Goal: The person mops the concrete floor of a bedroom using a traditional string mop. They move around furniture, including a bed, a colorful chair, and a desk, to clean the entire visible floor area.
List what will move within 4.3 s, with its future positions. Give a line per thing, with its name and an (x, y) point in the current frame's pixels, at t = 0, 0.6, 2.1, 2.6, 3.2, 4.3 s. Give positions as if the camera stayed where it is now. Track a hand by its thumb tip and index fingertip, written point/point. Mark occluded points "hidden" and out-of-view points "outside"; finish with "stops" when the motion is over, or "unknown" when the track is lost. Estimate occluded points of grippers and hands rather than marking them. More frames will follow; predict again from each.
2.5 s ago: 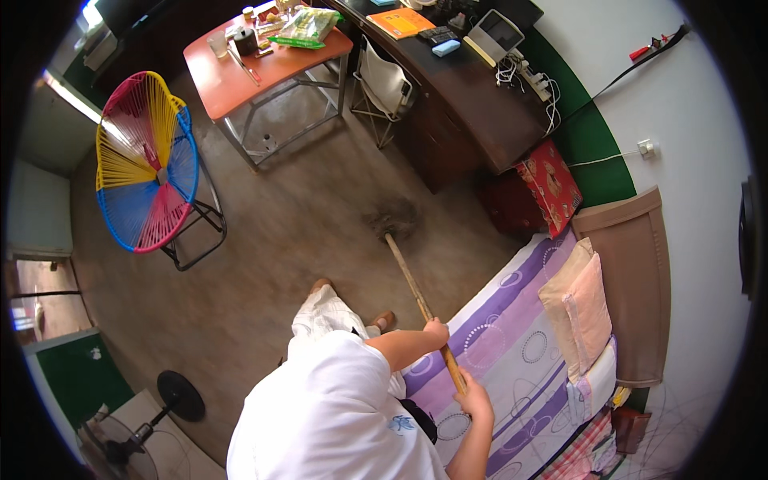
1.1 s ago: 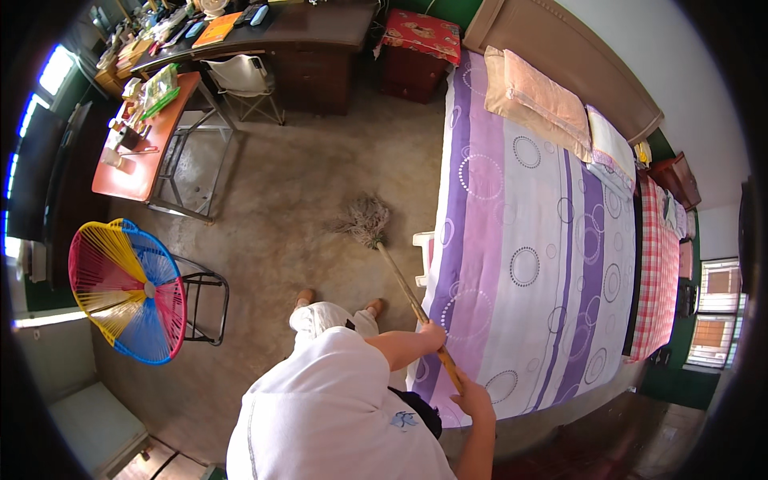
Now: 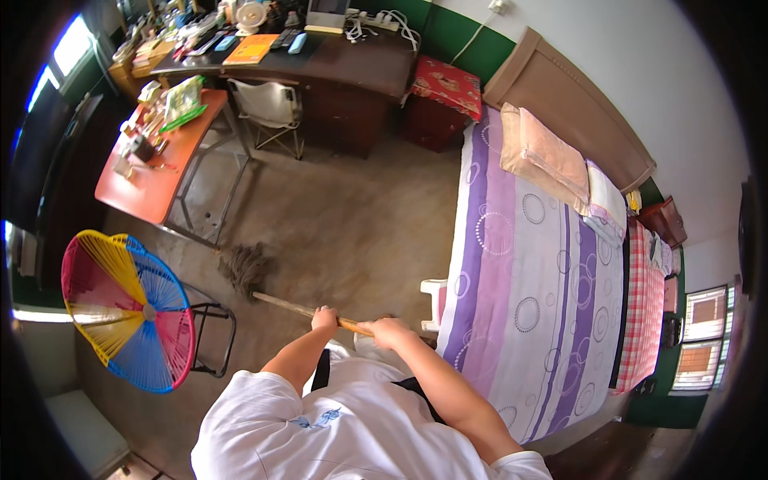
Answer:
string mop with wooden handle: (300, 310) (431, 235) (360, 252) (331, 266) (317, 405) outside
left hand: (336, 323)/(336, 320) (444, 259)/(446, 258) (359, 294)/(363, 290) (326, 296)/(331, 294) (294, 401)/(299, 400) (282, 465)/(285, 468)
right hand: (379, 337)/(360, 327) (495, 270)/(483, 257) (386, 332)/(388, 304) (342, 332)/(344, 311) (274, 450)/(291, 441) outside

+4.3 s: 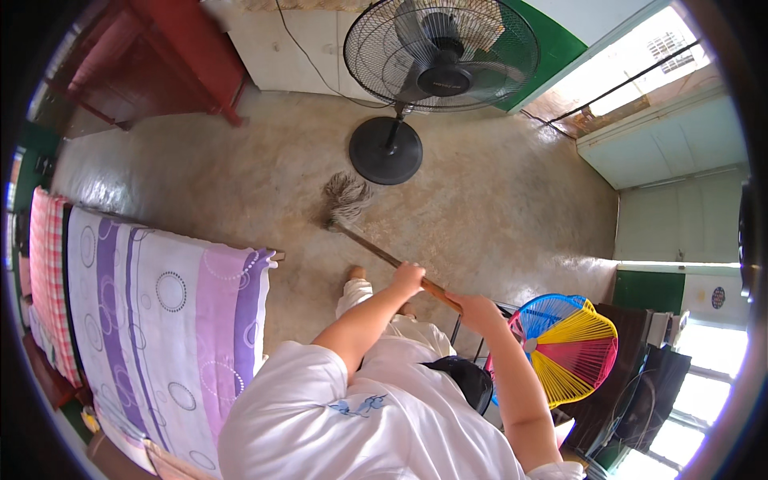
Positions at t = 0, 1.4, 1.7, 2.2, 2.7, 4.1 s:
string mop with wooden handle: (394, 262) (527, 258) (545, 237) (563, 190) (596, 235) (628, 289)
left hand: (423, 287)/(420, 279) (519, 280)/(516, 278) (533, 260)/(529, 258) (544, 208)/(544, 208) (576, 249)/(578, 250) (610, 297)/(610, 298)
right hand: (464, 314)/(449, 292) (563, 311)/(559, 297) (577, 287)/(573, 275) (587, 230)/(582, 224) (608, 272)/(605, 265) (632, 313)/(632, 309)

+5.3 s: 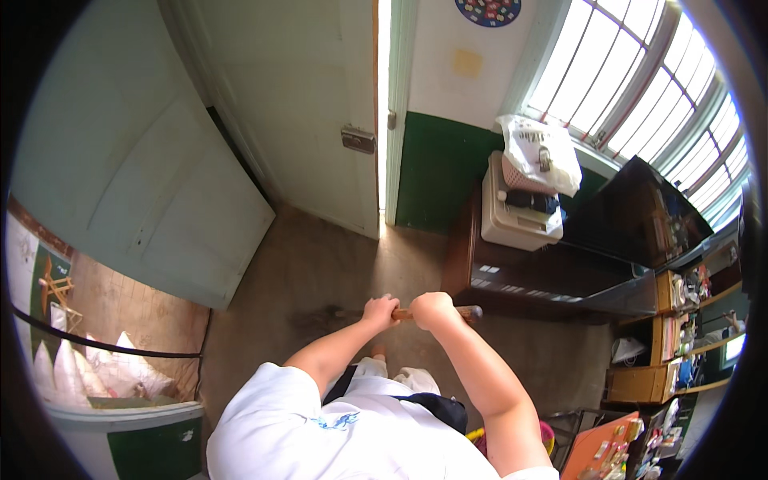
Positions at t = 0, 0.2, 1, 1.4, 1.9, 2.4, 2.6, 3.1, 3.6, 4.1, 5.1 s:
string mop with wooden handle: (374, 314) (390, 270) (383, 172) (368, 193) (315, 243) (260, 251) (240, 254) (213, 261) (214, 261) (259, 273) (274, 294)
green paneled door with metal latch: (300, 96) (300, 96) (314, 61) (292, 67) (224, 111) (151, 137) (139, 143) (126, 159) (124, 149) (192, 151) (192, 151)
left hand: (397, 318)/(396, 310) (423, 265)/(421, 252) (397, 140)/(386, 118) (387, 155)/(373, 135) (323, 190)/(307, 165) (244, 228)/(224, 208) (222, 235)/(196, 216) (196, 242)/(177, 224) (195, 236)/(181, 220) (240, 260)/(241, 253) (190, 292)/(210, 286)
right hand: (423, 319)/(421, 316) (422, 264)/(421, 259) (366, 68)/(367, 63) (342, 87)/(345, 83) (236, 159)/(235, 106) (142, 207)/(121, 205) (127, 218)/(107, 220) (101, 225)/(94, 227) (94, 226)/(87, 227) (297, 242)/(304, 249) (281, 293)/(279, 294)

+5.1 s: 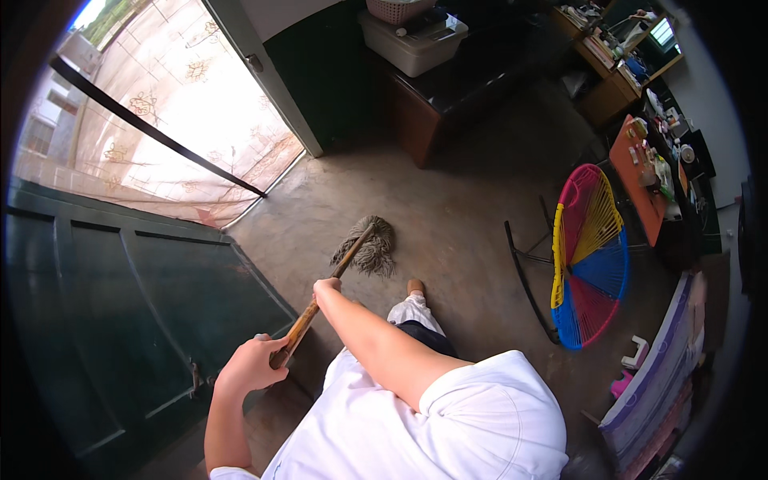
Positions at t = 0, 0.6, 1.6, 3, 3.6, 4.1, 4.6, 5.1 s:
string mop with wooden handle: (330, 282) (436, 219) (506, 135) (583, 93) (596, 95) (599, 101) (586, 140) (583, 141)
left hand: (286, 370)/(290, 340) (405, 282)/(402, 257) (501, 159)/(491, 148) (584, 103)/(578, 97) (591, 92)/(589, 97) (588, 114)/(594, 116) (569, 155)/(570, 158) (564, 149)/(566, 153)
right hand: (325, 282)/(325, 285) (423, 229)/(426, 230) (487, 151)/(495, 152) (571, 102)/(571, 106) (593, 107)/(594, 109) (598, 110)/(601, 113) (583, 138)/(588, 147) (587, 142)/(587, 146)

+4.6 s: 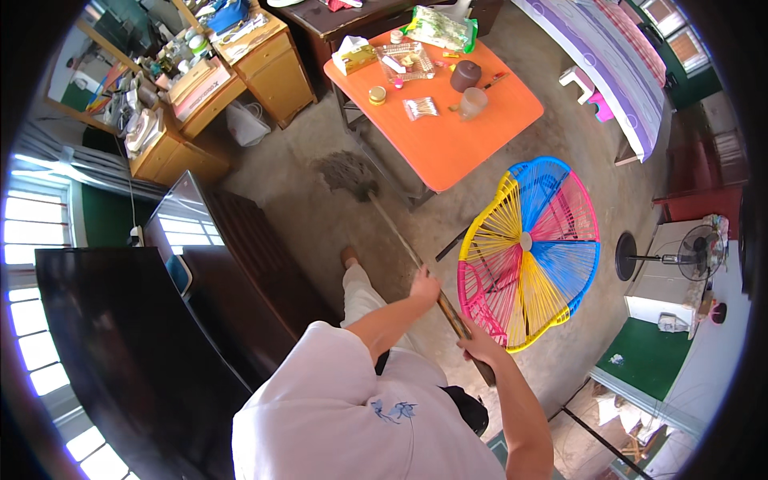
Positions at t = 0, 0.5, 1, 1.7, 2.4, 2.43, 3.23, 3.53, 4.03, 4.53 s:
string mop with wooden handle: (410, 253) (417, 266) (359, 223) (318, 221) (426, 311) (425, 312) (344, 222) (360, 243) (451, 344) (479, 373)
left hand: (432, 287)/(434, 282) (434, 312)/(437, 305) (381, 268)/(384, 263) (338, 248)/(342, 248) (425, 343)/(428, 344) (422, 343)/(425, 344) (351, 254)/(354, 246) (367, 273)/(370, 263) (442, 363)/(445, 356) (462, 383)/(464, 378)
right hand: (459, 344)/(459, 315) (470, 348)/(473, 343) (409, 298)/(412, 291) (369, 280)/(361, 259) (443, 412)/(447, 381) (442, 413)/(446, 381) (375, 283)/(368, 260) (401, 308)/(392, 286) (481, 415)/(477, 394) (497, 428)/(494, 412)

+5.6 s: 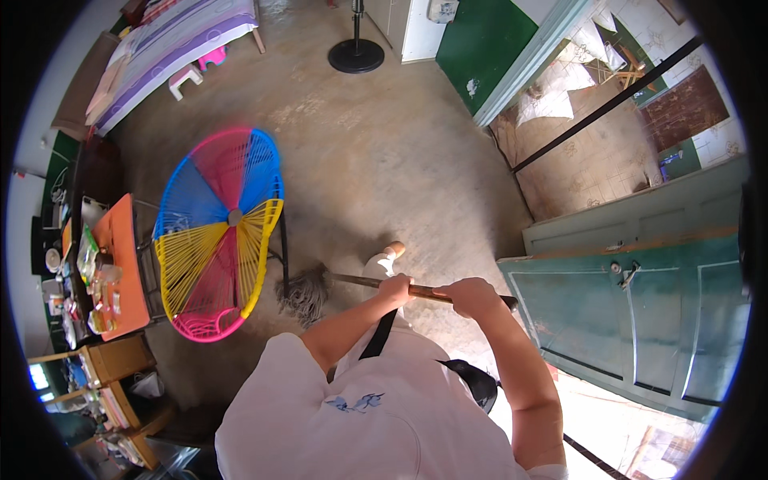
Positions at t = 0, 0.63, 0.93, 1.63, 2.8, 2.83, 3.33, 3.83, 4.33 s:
string mop with wooden handle: (378, 283) (418, 191) (442, 224) (476, 354) (447, 217) (450, 220) (488, 334) (493, 410) (479, 414)
left hand: (414, 296)/(409, 289) (430, 219)/(429, 220) (442, 258)/(442, 258) (442, 385)/(449, 384) (424, 246)/(429, 245) (426, 250)/(431, 249) (453, 347)/(458, 346) (458, 400)/(456, 403) (451, 395)/(449, 394)
right hand: (461, 299)/(436, 291) (468, 246)/(459, 226) (473, 296)/(472, 274) (446, 434)/(470, 413) (458, 278)/(461, 258) (460, 285)/(462, 264) (467, 400)/(476, 381) (457, 445)/(471, 437) (448, 422)/(458, 424)

